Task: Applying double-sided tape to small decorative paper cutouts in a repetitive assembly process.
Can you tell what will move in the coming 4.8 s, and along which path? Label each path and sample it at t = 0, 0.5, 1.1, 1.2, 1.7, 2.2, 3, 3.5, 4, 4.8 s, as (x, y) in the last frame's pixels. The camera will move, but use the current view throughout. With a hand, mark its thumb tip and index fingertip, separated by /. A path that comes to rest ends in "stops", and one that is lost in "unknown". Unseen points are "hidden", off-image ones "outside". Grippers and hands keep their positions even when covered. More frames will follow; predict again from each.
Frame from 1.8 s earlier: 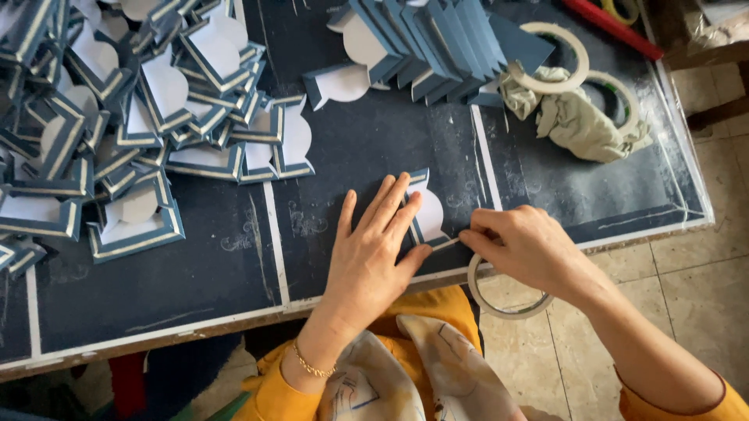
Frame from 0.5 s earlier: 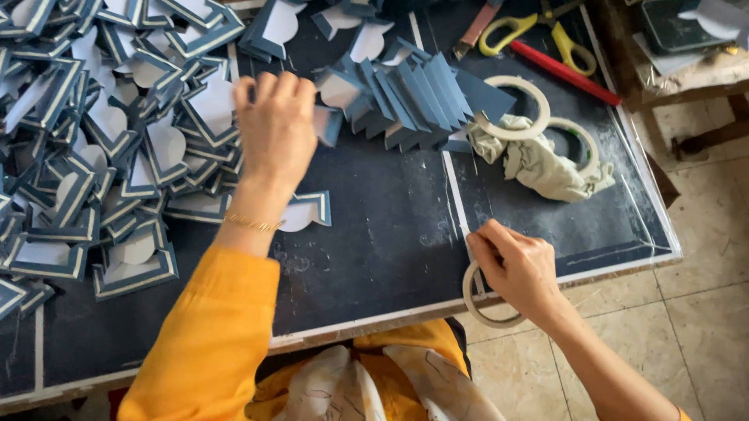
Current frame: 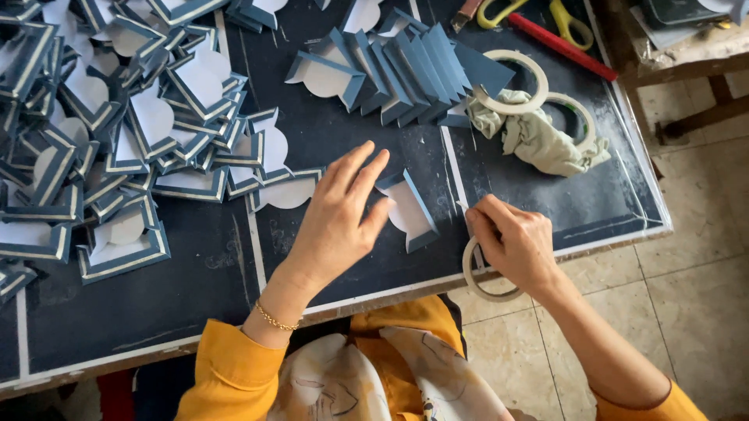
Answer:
white double-sided tape roll: (496, 267) (474, 290) (442, 289) (443, 288) (485, 290) (498, 285) (521, 277) (528, 286) (504, 281) (461, 271)
blue and white paper cutout: (407, 210) (394, 219) (390, 215) (391, 214) (392, 214) (431, 223) (441, 237) (447, 241) (398, 218) (397, 209)
left hand: (393, 204)/(397, 157) (395, 243)/(412, 219) (389, 242)/(409, 218) (393, 247)/(409, 219) (405, 248)/(412, 238) (402, 250)/(432, 232) (406, 255)/(412, 249) (397, 275)/(460, 251) (392, 238)/(391, 200) (391, 235)/(394, 188)
right hand: (474, 216)/(480, 225) (451, 263)/(445, 259) (410, 252)/(417, 260) (410, 251)/(417, 257) (450, 251)/(470, 256) (448, 289)/(452, 297) (484, 249)/(508, 261) (486, 251)/(514, 262) (418, 278)/(410, 279) (438, 250)/(450, 263)

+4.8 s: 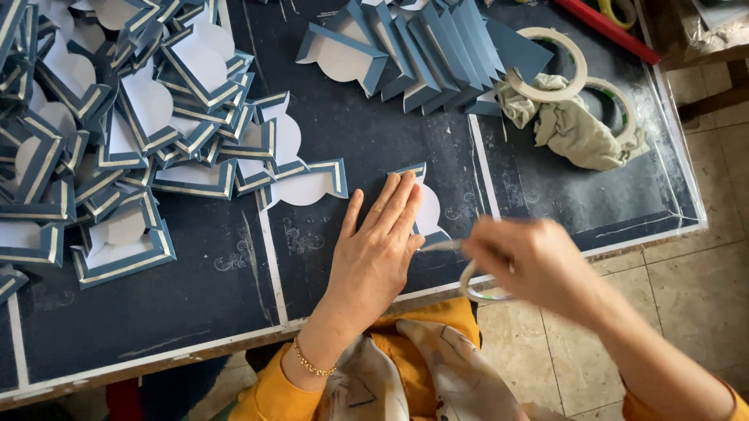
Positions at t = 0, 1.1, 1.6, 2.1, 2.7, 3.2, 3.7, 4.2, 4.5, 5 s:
white double-sided tape roll: (494, 276) (522, 266) (522, 264) (525, 270) (529, 277) (514, 273) (464, 270) (470, 269) (500, 263) (474, 315)
blue and white paper cutout: (423, 207) (424, 206) (425, 204) (417, 200) (268, 146) stops
blue and white paper cutout: (342, 57) (342, 57) (342, 57) (342, 57) (357, 56) (402, 204) (396, 201) (396, 199) (398, 198) (414, 201)
left hand: (416, 235)/(421, 185) (429, 238)/(423, 185) (424, 240)/(426, 184) (427, 231)/(440, 202) (387, 77)/(333, 4) (419, 258)/(421, 170) (366, 222)/(408, 202) (403, 237)/(410, 203) (403, 231)/(408, 228) (413, 237)/(427, 197)
right hand: (467, 252)/(480, 267) (478, 224)/(503, 240) (478, 224)/(502, 237) (495, 274)/(500, 286) (505, 222)/(521, 242) (496, 233)/(513, 251) (416, 239)/(435, 249) (429, 231)/(451, 242) (445, 228)/(480, 235) (446, 271)/(469, 282)

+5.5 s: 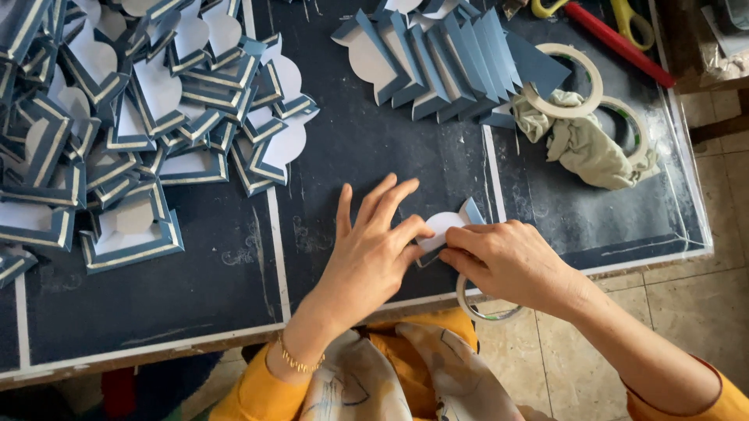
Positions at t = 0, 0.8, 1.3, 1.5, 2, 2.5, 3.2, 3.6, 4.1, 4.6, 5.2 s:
white double-sided tape roll: (491, 290) (544, 250) (467, 325) (458, 330) (489, 307) (517, 287) (509, 288) (520, 282) (520, 289) (447, 298) (487, 227)
blue and white paper cutout: (447, 232) (452, 232) (432, 215) (423, 209) (426, 210) (429, 209) (432, 205) (319, 159) (288, 158) stops
blue and white paper cutout: (370, 56) (370, 56) (370, 56) (370, 56) (370, 56) (370, 56) (370, 56) (370, 56) (378, 101) (385, 142) (389, 209)
fanned stack of blue paper cutouts: (452, 66) (452, 66) (452, 66) (452, 66) (452, 66) (452, 66) (452, 66) (452, 66) (484, 80) (468, 120) (489, 82)
left hand: (420, 252)/(426, 241) (416, 259)/(435, 240) (420, 245)/(426, 212) (431, 244)/(419, 200) (425, 238)/(424, 205) (425, 237)/(434, 214) (442, 237)/(442, 211) (340, 199)/(346, 163) (458, 113)/(447, 52) (405, 189)/(411, 118) (402, 243)/(406, 203)
right hand: (447, 253)/(462, 256) (490, 226)/(519, 229) (450, 266)/(449, 268) (449, 272)/(444, 277) (455, 289)/(469, 300) (477, 244)/(499, 254) (475, 248)/(489, 257) (495, 241)/(518, 260) (492, 233)/(514, 253) (419, 260)/(432, 265) (474, 175)/(480, 195)

